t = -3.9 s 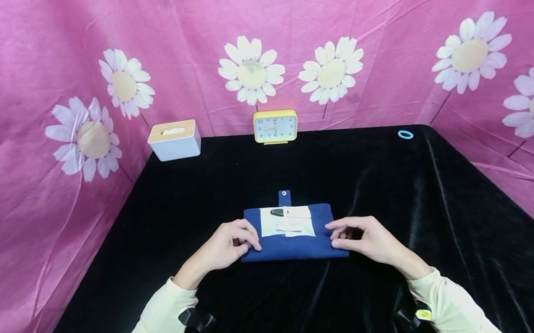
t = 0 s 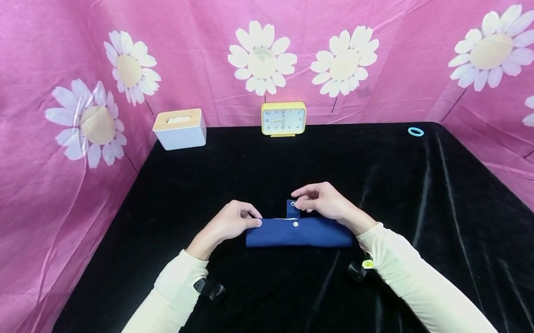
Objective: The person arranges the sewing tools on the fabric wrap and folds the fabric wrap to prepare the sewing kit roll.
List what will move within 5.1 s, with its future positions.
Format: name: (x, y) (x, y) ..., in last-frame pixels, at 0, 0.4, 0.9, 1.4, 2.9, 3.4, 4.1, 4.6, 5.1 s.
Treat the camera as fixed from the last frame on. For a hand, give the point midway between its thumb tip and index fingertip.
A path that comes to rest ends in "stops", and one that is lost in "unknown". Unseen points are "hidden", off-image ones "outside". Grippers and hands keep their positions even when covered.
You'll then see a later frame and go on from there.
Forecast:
left hand: (266, 224) (266, 224) (266, 223) (266, 223) (269, 222) (279, 227) stops
right hand: (299, 201) (301, 204) (300, 210) (301, 221) (294, 225) (297, 228) (297, 224) (297, 226) (296, 229)

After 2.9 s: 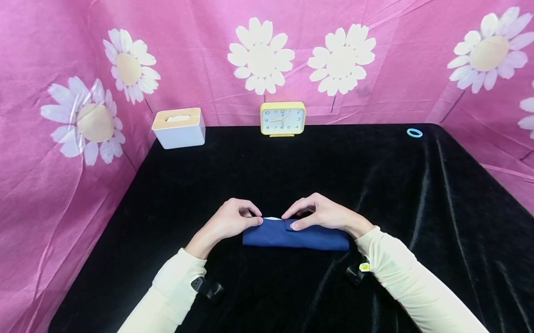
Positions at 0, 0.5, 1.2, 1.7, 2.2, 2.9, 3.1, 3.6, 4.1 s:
left hand: (267, 221) (277, 226) stops

